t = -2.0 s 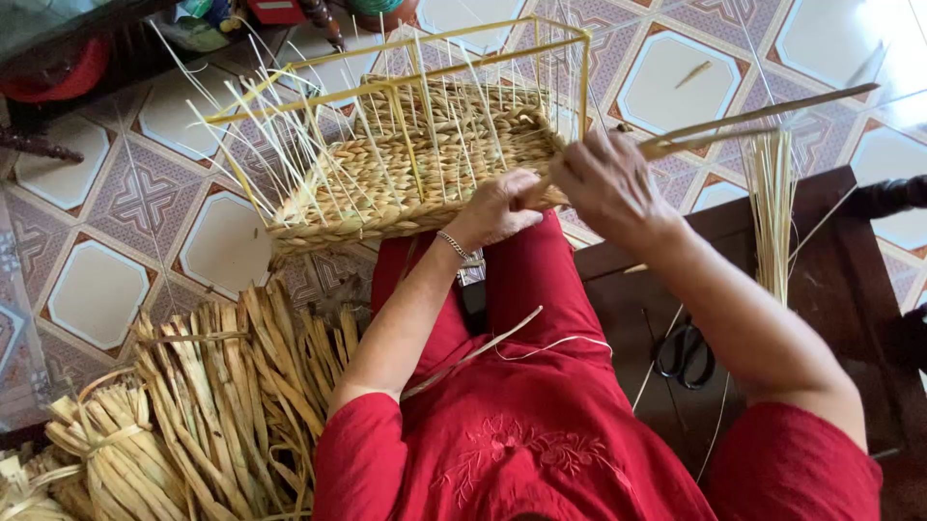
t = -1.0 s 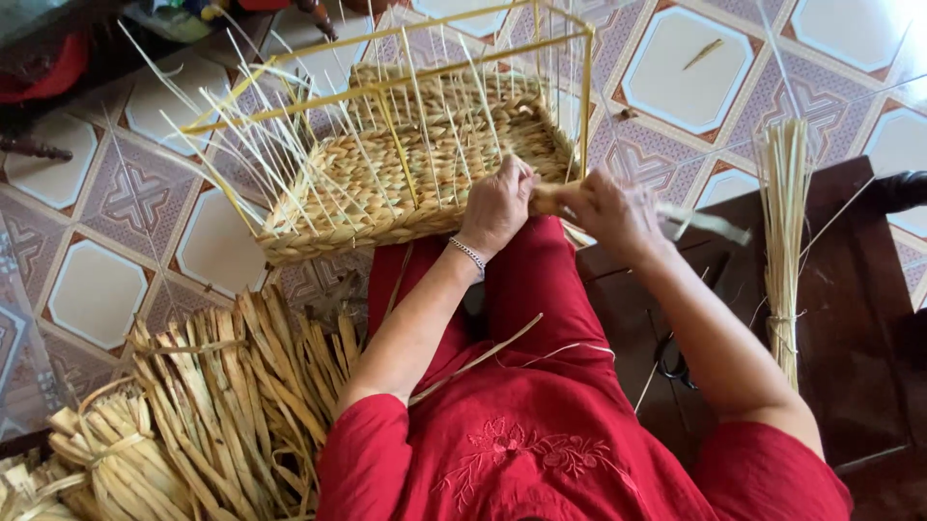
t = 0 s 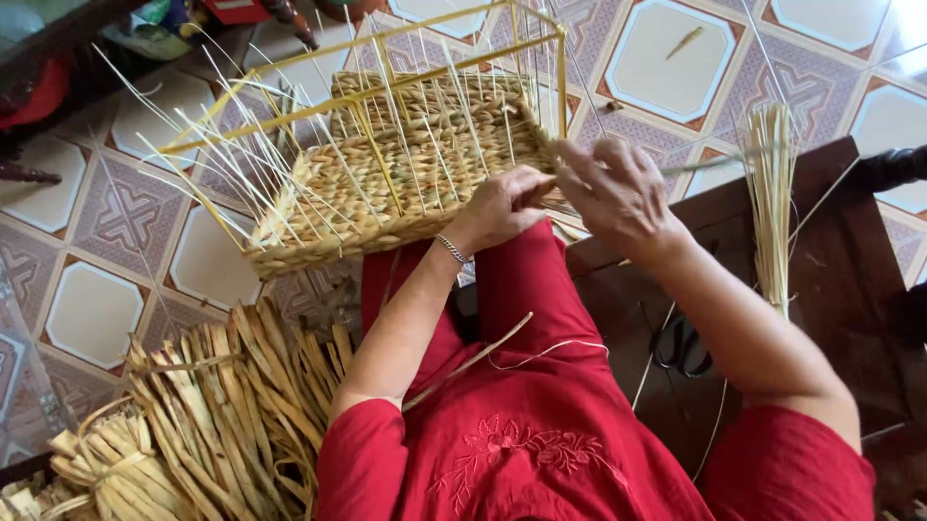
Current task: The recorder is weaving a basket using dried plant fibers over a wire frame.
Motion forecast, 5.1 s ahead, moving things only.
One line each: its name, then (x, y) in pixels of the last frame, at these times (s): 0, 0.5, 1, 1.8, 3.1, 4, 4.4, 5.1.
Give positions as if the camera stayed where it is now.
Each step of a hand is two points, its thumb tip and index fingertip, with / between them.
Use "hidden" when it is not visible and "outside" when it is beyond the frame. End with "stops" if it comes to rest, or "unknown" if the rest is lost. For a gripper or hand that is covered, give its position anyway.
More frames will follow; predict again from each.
partly woven basket with yellow wire frame: (388, 156) (391, 155) (385, 154) (389, 158) (387, 155) (359, 156) (337, 179) (358, 161)
left hand: (545, 213)/(553, 180) (543, 184)/(537, 175) (536, 173)/(526, 163) (563, 198)/(558, 180) (563, 155)/(550, 175) (539, 149)/(526, 152) (369, 235)/(369, 226) (270, 311)/(275, 300)
right hand: (572, 193)/(562, 176) (560, 188)/(579, 177) (565, 187)/(581, 181) (631, 159)/(620, 160) (626, 125)/(612, 139) (650, 151)/(627, 154) (515, 122)/(510, 127) (564, 120)/(544, 124)

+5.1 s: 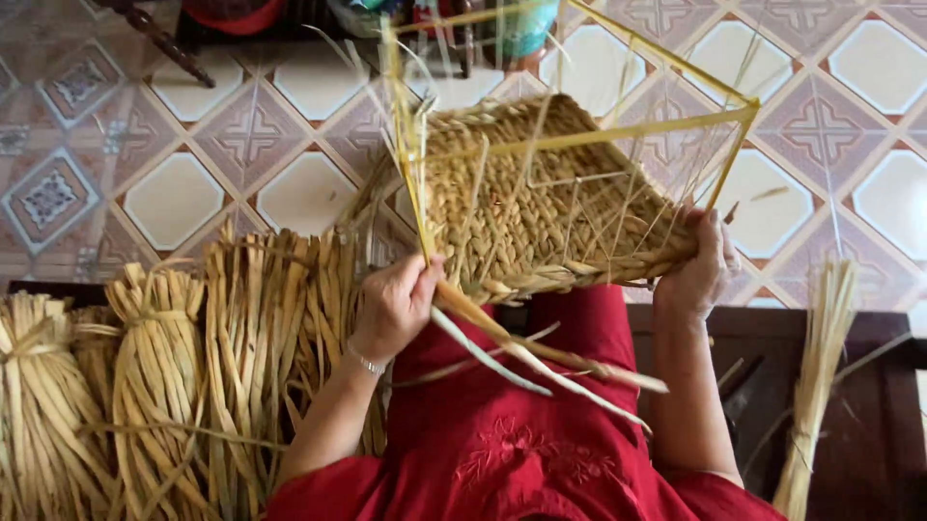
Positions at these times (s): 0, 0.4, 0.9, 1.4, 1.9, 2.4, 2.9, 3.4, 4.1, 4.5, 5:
partly woven basket with yellow wire frame: (550, 181) (537, 228) (533, 249) (534, 253) (520, 261) (514, 266) (519, 274) (533, 259) stops
left hand: (434, 262)/(437, 256) (422, 267)/(421, 263) (436, 282)/(432, 280) (441, 278)/(441, 287) (445, 286)/(432, 298) (428, 311)/(444, 287) (450, 321)/(457, 309) (475, 319)/(459, 317) (448, 331)/(446, 334) (465, 293)/(461, 274) (477, 298)/(490, 283)
right hand: (716, 221)/(697, 217) (680, 261)/(666, 261) (703, 340)/(736, 324) (467, 371)/(449, 344) (463, 349)/(474, 344) (461, 358)/(472, 332) (434, 335)/(451, 323) (493, 308)/(510, 308) (484, 317)/(500, 312) (488, 349)/(499, 345) (521, 353)/(525, 349)

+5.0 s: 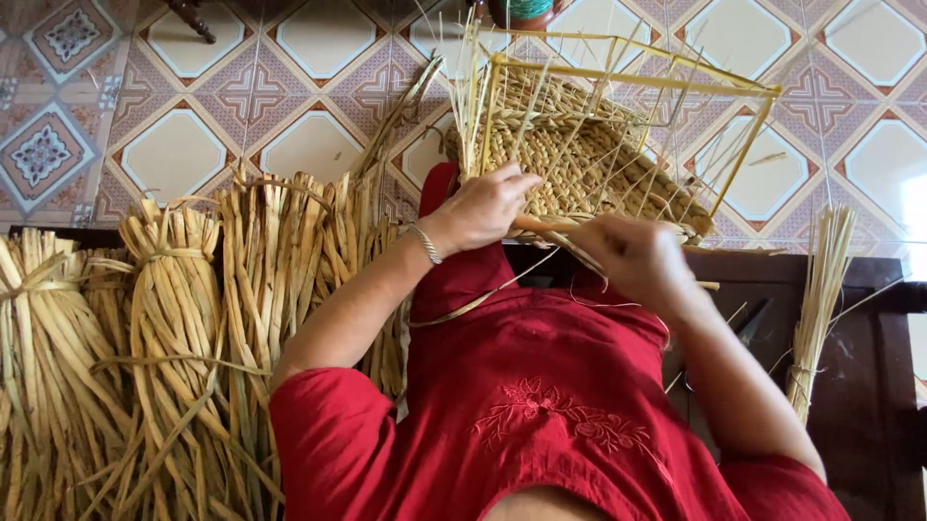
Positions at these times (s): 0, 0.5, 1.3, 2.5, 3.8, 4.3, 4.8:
partly woven basket with yellow wire frame: (597, 151) (597, 149) (595, 156) (592, 153) (596, 167) (593, 168) (583, 169)
left hand: (526, 198)/(540, 184) (540, 224)/(532, 207) (527, 223)/(526, 210) (552, 208)/(542, 203) (533, 245)/(533, 236) (530, 209)/(521, 212) (538, 202)/(535, 193)
right hand: (580, 240)/(582, 238) (589, 188)/(584, 188) (562, 218)/(577, 206) (563, 257)/(557, 234) (559, 226)/(594, 220) (565, 240)/(591, 248) (544, 241)/(545, 223)

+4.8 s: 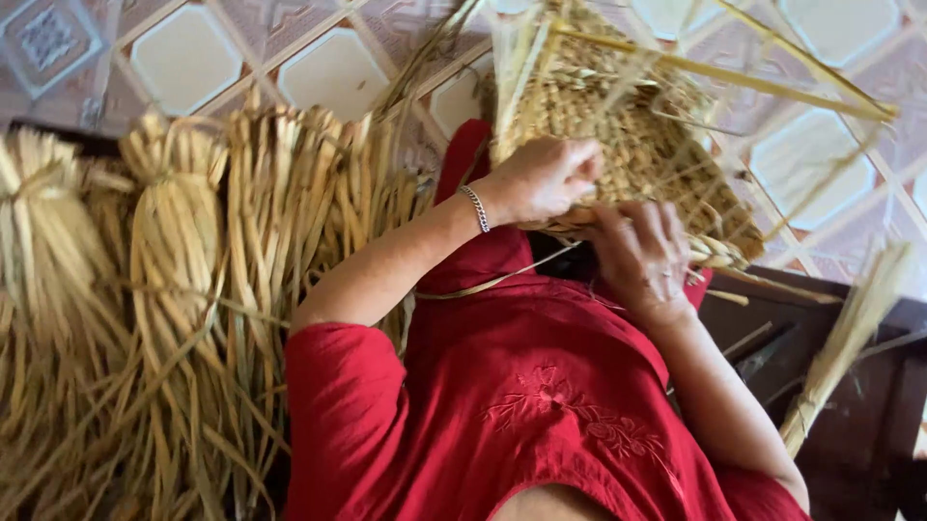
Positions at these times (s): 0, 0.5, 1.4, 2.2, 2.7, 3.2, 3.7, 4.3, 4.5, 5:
partly woven basket with yellow wire frame: (645, 145) (618, 132) (641, 142) (641, 142) (641, 142) (641, 156) (646, 159) (641, 162) (642, 157) (628, 155)
wide dried fiber strand: hidden hidden (437, 193) (531, 252) (606, 263) (696, 277) (705, 284) (701, 284) (687, 274) (698, 280)
pale dried fiber strand: hidden hidden (422, 208) (470, 235) hidden hidden hidden hidden hidden hidden
left hand: (590, 182)/(588, 172) (380, 218)/(371, 217) (400, 265)/(406, 256) (442, 273)/(450, 257) (345, 257)/(328, 215) (572, 221)/(581, 211) (565, 246)/(571, 212) (573, 203)/(573, 200) (572, 197)/(587, 144) (569, 208)/(585, 198)
right hand: (590, 228)/(596, 210) (593, 212)/(594, 205) (545, 262)/(542, 229) (597, 238)/(586, 228) (864, 268)/(860, 265) (654, 224)/(668, 221) (591, 236)/(619, 236) (597, 247)/(609, 226) (595, 265)/(628, 245) (614, 253)/(624, 248)

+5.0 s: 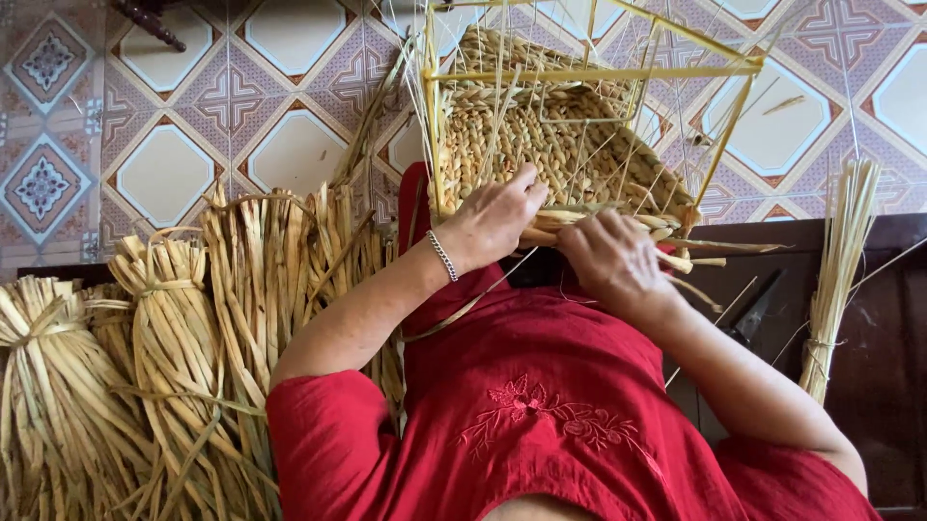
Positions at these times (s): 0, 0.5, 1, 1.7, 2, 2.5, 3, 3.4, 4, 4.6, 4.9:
partly woven basket with yellow wire frame: (568, 148) (570, 151) (563, 164) (559, 152) (567, 150) (560, 147) (560, 152) (557, 150) stops
wide dried fiber strand: (645, 249) (640, 244) (619, 279) (597, 267) (589, 269) (592, 255) (708, 199) (709, 127) (602, 242) (525, 184) (497, 175)
left hand: (518, 211)/(530, 198) (554, 244)/(547, 220) (558, 242)/(539, 234) (529, 230)/(519, 226) (537, 206)/(519, 210) (548, 194)/(558, 175) (549, 221)/(549, 213) (546, 194)/(542, 189) (567, 209)/(552, 207) (512, 156)/(537, 170) (547, 187)/(550, 173)
right hand: (562, 243)/(569, 237) (571, 246)/(557, 221) (583, 221)/(568, 206) (554, 213)/(583, 205) (562, 221)/(598, 223) (588, 273)/(610, 254) (624, 177)/(631, 195) (576, 194)/(577, 176) (578, 180)/(575, 167) (588, 190)/(578, 171) (590, 194)/(585, 173)

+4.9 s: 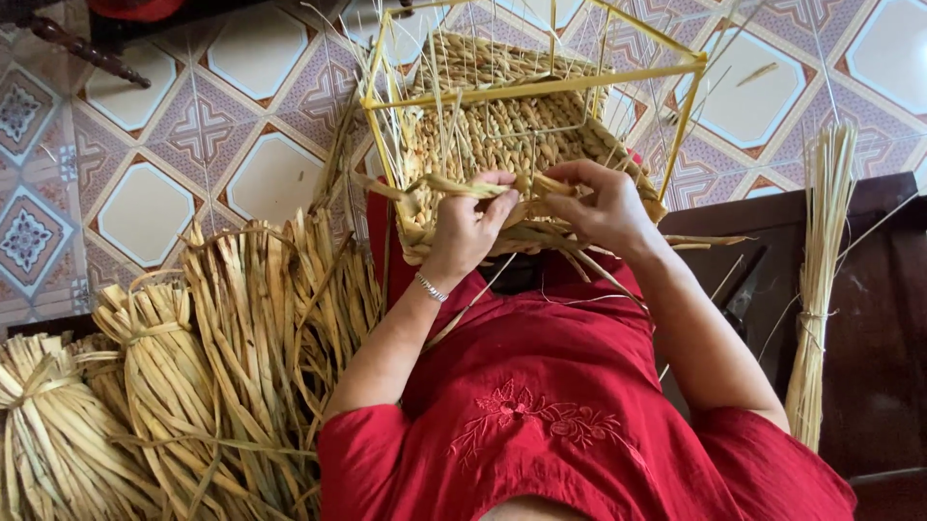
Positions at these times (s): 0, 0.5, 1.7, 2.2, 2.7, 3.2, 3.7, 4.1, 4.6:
wide dried fiber strand: (463, 188) (544, 163) (677, 238) (621, 231) (602, 223) (606, 235) (602, 274) (585, 267) (576, 253)
left hand: (514, 195)/(516, 180) (524, 204)/(530, 186) (536, 191)/(516, 161) (558, 194)/(554, 191) (534, 216)/(543, 199) (524, 241)/(556, 202) (549, 225)/(544, 206) (534, 220)/(531, 210) (543, 196)/(540, 184)
right hand: (556, 197)/(549, 176) (617, 209)/(612, 187) (835, 251)/(814, 245) (557, 282)/(577, 243) (570, 251)/(574, 227) (570, 231)/(551, 205) (565, 219)/(573, 214) (551, 212)/(577, 210) (588, 228)/(601, 220)

